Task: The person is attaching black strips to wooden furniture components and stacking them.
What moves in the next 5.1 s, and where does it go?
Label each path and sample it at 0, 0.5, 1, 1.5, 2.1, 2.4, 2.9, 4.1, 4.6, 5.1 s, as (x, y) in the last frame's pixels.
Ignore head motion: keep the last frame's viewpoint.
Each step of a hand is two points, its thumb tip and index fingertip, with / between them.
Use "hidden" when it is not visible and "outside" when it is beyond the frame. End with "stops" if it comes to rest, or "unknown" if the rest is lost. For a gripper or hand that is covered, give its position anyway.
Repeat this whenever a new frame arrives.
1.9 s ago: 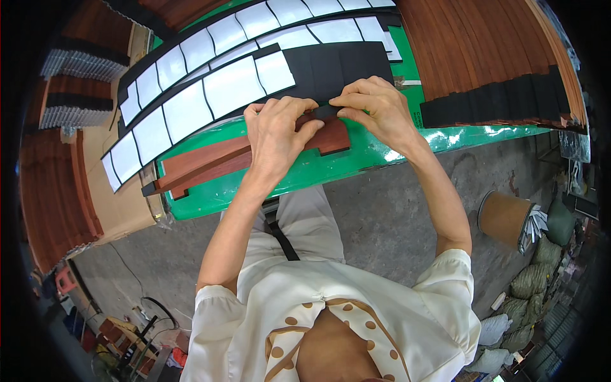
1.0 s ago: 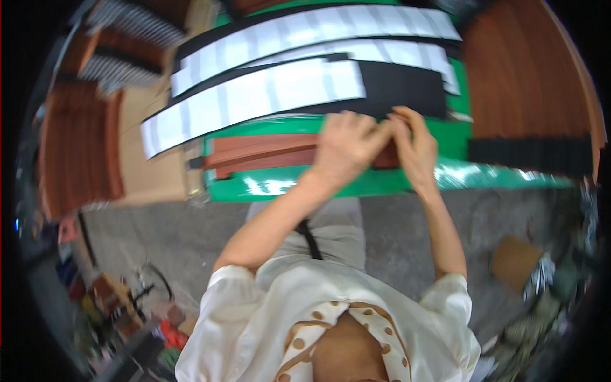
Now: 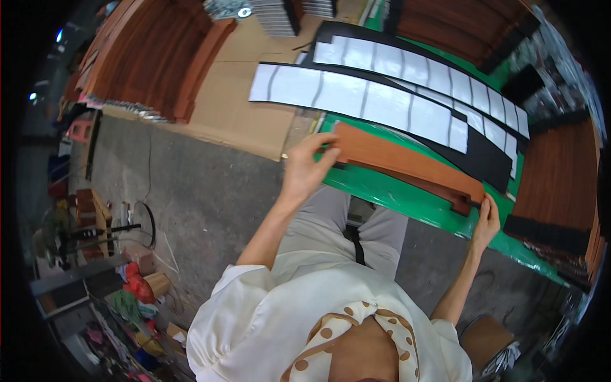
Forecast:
curved reddish wooden slat: (409, 162) (440, 176) stops
curved reddish wooden slat: (200, 69) (200, 69) (208, 54) (332, 72) (415, 160) (411, 151) (407, 154) (407, 154) (407, 154) (439, 167)
small black adhesive strip: hidden hidden hidden hidden hidden hidden hidden (331, 45) (351, 177) (370, 135)
left hand: (336, 147)/(335, 138) (230, 94)/(223, 82) (208, 75)/(198, 75) (377, 173)/(337, 135) (345, 146)/(342, 124) (347, 138)/(347, 123) (330, 75)/(332, 60) (321, 59)/(318, 55) (341, 183)/(340, 166) (350, 143)/(349, 119)
right hand: (488, 200)/(486, 194) (493, 206)/(497, 197) (470, 176)/(468, 167) (356, 155)/(359, 124) (456, 189)/(455, 174) (455, 177)/(453, 164) (399, 87)/(397, 80) (348, 52)/(345, 43) (360, 188)/(360, 168) (377, 148)/(378, 129)

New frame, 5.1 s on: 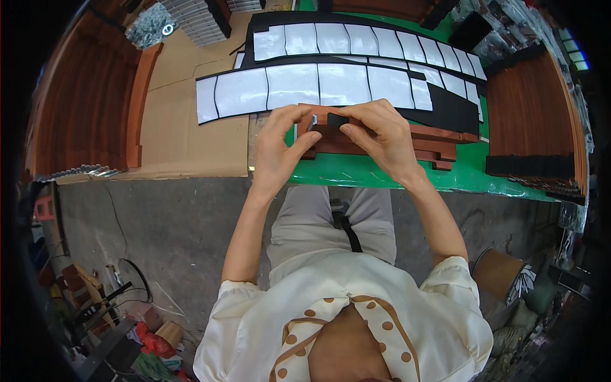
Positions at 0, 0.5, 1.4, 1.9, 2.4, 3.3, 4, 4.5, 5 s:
curved reddish wooden slat: (412, 133) (407, 129) (408, 128) (414, 127) (423, 129) (423, 129) (423, 129) (398, 133) (394, 133)
small black adhesive strip: hidden hidden hidden hidden (403, 78) (458, 87) (480, 137) (461, 136) (459, 137)
left hand: (315, 136)/(307, 110) (316, 130)/(311, 115) (314, 132)/(323, 117) (339, 125)/(344, 101) (393, 115)/(396, 101) (450, 85)/(438, 84) (474, 149)/(474, 126) (451, 143)/(451, 131) (451, 141)/(451, 131)
right hand: (346, 132)/(342, 113) (340, 128)/(335, 112) (352, 132)/(344, 117) (410, 102)/(407, 86) (408, 83)/(407, 77) (465, 96)/(469, 89) (483, 145)/(487, 135) (468, 143)/(470, 134) (466, 143)/(467, 134)

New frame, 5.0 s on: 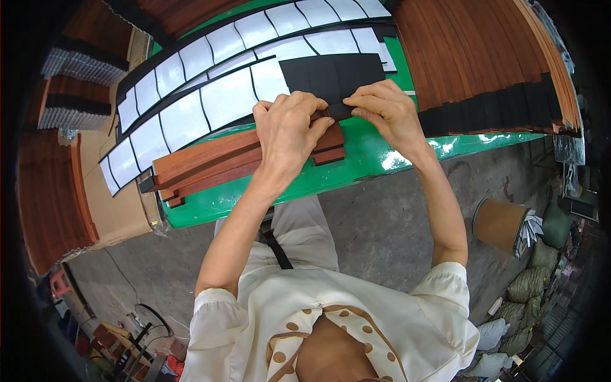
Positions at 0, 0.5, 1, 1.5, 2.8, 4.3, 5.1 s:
curved reddish wooden slat: (243, 146) (245, 146) (243, 147) (236, 140) (229, 145) stops
curved reddish wooden slat: (81, 189) (81, 189) (81, 189) (81, 189) (79, 194) (210, 162) (205, 161)
small black adhesive strip: (338, 111) (339, 111) (340, 107) (353, 106) hidden hidden hidden
left hand: (327, 122)/(321, 108) (329, 121)/(325, 107) (326, 117)/(325, 106) (328, 122)/(339, 109) (96, 201)/(85, 196) (137, 202)/(118, 192) (136, 146)/(123, 131)
right hand: (355, 114)/(350, 101) (356, 112)/(350, 97) (357, 109)/(354, 97) (362, 95)/(358, 92) (387, 115)/(384, 106) (263, 158)/(245, 144) (194, 109)/(181, 92)

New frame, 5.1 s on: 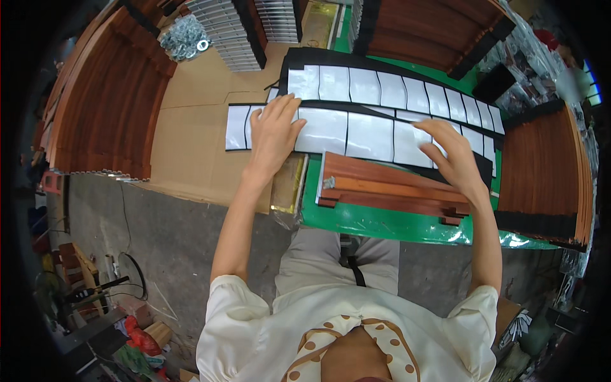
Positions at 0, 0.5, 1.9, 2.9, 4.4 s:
curved reddish wooden slat: (396, 190) (396, 190) (396, 190) (396, 190) (423, 192)
small black adhesive strip: hidden (301, 70) (371, 126) (360, 202) (353, 173)
left hand: (304, 124)/(299, 101) (322, 112)/(315, 90) (344, 132)/(344, 126) (324, 214)/(319, 189) (338, 188)/(335, 172)
right hand: (419, 148)/(415, 127) (310, 79)/(306, 72) (393, 140)/(393, 132) (365, 223)/(362, 209) (361, 186)/(358, 171)

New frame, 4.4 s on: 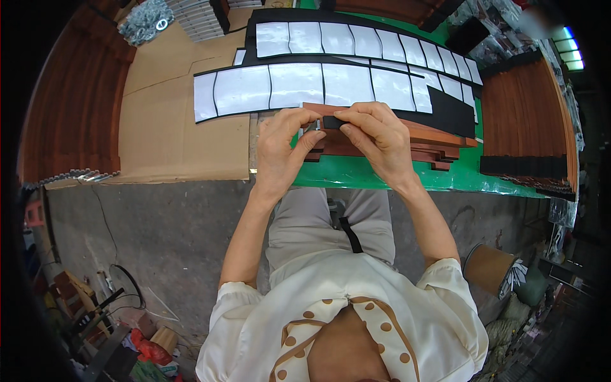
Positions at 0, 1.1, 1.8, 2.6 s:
curved reddish wooden slat: (412, 132) (413, 132) (416, 132) (385, 143)
small black adhesive strip: (333, 122) (329, 125) (302, 116) (293, 139)
left hand: (321, 137)/(315, 120) (320, 135)/(318, 119) (341, 118)/(343, 99) (354, 105)/(361, 94)
right hand: (346, 131)/(340, 115) (347, 132)/(343, 118) (437, 112)/(435, 96) (452, 118)/(449, 105)

